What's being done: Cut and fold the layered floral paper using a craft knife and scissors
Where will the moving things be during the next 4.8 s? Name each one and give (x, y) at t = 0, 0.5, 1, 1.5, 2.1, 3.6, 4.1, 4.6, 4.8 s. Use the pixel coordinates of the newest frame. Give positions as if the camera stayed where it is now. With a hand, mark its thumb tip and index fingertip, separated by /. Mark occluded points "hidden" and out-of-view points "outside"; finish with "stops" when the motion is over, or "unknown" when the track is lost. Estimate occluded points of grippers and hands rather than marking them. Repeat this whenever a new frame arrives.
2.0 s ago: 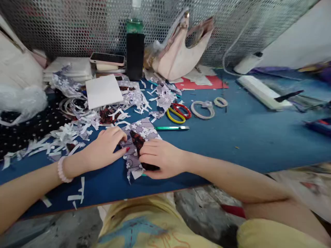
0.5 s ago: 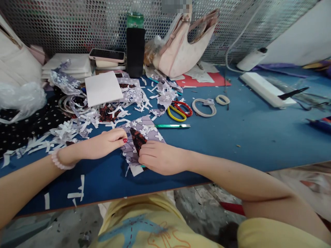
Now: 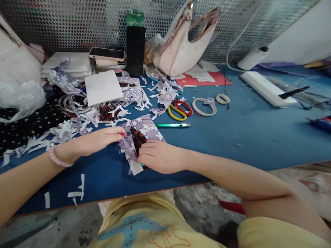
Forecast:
left hand: (124, 137)/(124, 140) (124, 137)/(121, 141) (125, 144)/(121, 142) (123, 139)/(122, 143) (121, 138)/(121, 141) (121, 139)/(121, 141) (121, 138)/(120, 139) (125, 141)/(123, 138) (125, 142)/(123, 139)
right hand: (141, 160)/(142, 164) (141, 161)/(142, 163) (142, 159)/(144, 163) (142, 160)/(143, 162) (142, 159)/(143, 162) (140, 178)/(125, 156) (142, 187)/(127, 165) (140, 165)/(138, 164) (140, 167)/(139, 166)

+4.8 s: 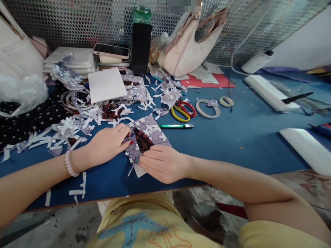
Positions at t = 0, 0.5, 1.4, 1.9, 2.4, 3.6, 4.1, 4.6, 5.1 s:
layered purple and dark floral paper: (145, 143) (146, 144) (146, 140) (147, 142) (146, 141) (145, 138) (144, 135) (148, 146) (147, 146)
green craft knife: (176, 126) (176, 126) (176, 126) (176, 126) (176, 126) (176, 126) (176, 126) (168, 126) (167, 127)
left hand: (127, 141)/(125, 137) (127, 141)/(125, 137) (127, 140)/(124, 137) (127, 140)/(124, 137) (127, 140)/(124, 138) (125, 137)/(124, 140) (125, 136)/(123, 140) (131, 143)/(127, 142) (125, 148)/(126, 154)
right hand: (143, 167)/(141, 165) (143, 170)/(141, 167) (136, 166)/(135, 160) (139, 167)/(137, 166) (140, 177)/(131, 164) (148, 188)/(133, 154) (146, 178)/(132, 151) (160, 125)/(154, 125) (170, 128)/(170, 128)

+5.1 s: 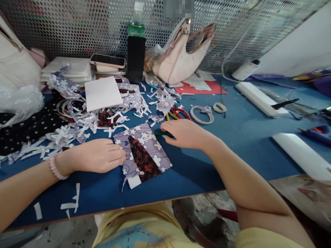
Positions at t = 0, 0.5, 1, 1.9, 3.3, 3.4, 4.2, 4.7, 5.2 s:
green craft knife: (163, 134) (154, 131) (145, 148) (167, 159) (183, 184) (184, 183) (199, 185) (191, 182) (191, 187)
left hand: (121, 157)/(122, 163) (122, 149)/(122, 149) (121, 147)/(123, 149) (122, 157)/(125, 149) (129, 159)/(129, 149) stops
right hand: (165, 135)/(166, 135) (159, 132)/(158, 133) (151, 146)/(149, 148) (153, 154)/(146, 150) (154, 168)/(163, 179) (155, 168)/(165, 178) (162, 170)/(175, 178) (159, 171)/(173, 178) (159, 171)/(172, 181)

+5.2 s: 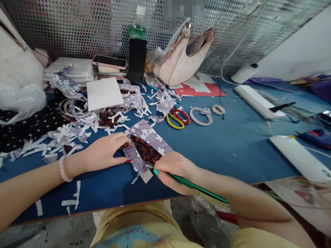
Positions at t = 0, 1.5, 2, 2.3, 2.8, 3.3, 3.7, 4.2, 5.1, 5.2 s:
green craft knife: (189, 185) (173, 147) (167, 136) (169, 136) (171, 137) (168, 138) (164, 142) (166, 140) (149, 124) (149, 124)
left hand: (127, 159)/(129, 148) (123, 146)/(130, 146) (127, 149)/(131, 147) (127, 149)/(130, 148) (125, 146)/(129, 148) (125, 147)/(130, 148) (124, 145)/(129, 148) (125, 145)/(130, 148) (126, 150)/(129, 148) (126, 150)/(129, 148)
right hand: (158, 170)/(171, 179) (150, 155)/(146, 152) (149, 148)/(147, 148) (149, 147)/(147, 150) (151, 151)/(147, 150) (147, 149)/(145, 151) (145, 154)/(141, 154) (144, 150)/(142, 152) (171, 116)/(166, 112) (174, 118)/(172, 112)

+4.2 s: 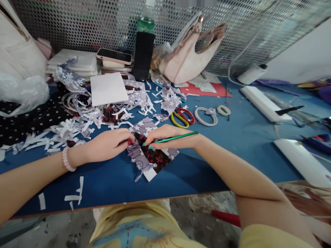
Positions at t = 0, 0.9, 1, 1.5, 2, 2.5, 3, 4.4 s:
layered purple and dark floral paper: (151, 150) (151, 149) (151, 149) (151, 151) (147, 156) (147, 156) (143, 152) (140, 155)
green craft knife: (172, 138) (154, 123) stops
red and yellow handled scissors: (179, 116) (177, 116) (178, 116) (196, 102) (170, 129) (159, 148) (155, 146) (144, 150)
left hand: (128, 142)/(133, 145) (130, 147)/(132, 145) (129, 147)/(132, 145) (130, 148)/(136, 136) (123, 135)/(126, 134) (127, 146)/(138, 137) (125, 146)/(130, 138) (131, 145)/(125, 149)
right hand: (149, 148)/(146, 150) (176, 114)/(171, 111) (179, 117)/(177, 110) (198, 103)/(196, 99) (170, 133)/(166, 127) (161, 150)/(160, 144) (157, 150)/(157, 144) (145, 154)/(147, 145)

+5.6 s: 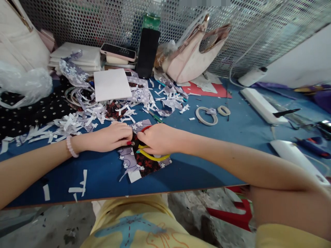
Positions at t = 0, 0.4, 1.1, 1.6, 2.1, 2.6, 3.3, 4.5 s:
layered purple and dark floral paper: (142, 153) (141, 153) (142, 151) (143, 150) (146, 151) (149, 152) stops
green craft knife: (156, 119) (156, 119) (156, 119) (156, 119) (161, 122) (175, 141) (168, 135) (179, 136)
red and yellow handled scissors: (142, 146) (136, 146) (153, 149) (173, 119) (176, 114) stops
left hand: (134, 140)/(125, 145) (134, 139)/(127, 143) (129, 135)/(130, 139) (126, 127)/(133, 118) (123, 156)/(137, 135) (125, 152)/(138, 135) (125, 140)/(138, 138) (125, 142)/(136, 143)
right hand: (139, 148)/(143, 139) (136, 150)/(140, 140) (154, 153)/(157, 147) (172, 122)/(175, 121) (167, 128)/(159, 123) (176, 158)/(168, 157) (162, 149)/(155, 148) (164, 148)/(156, 154)

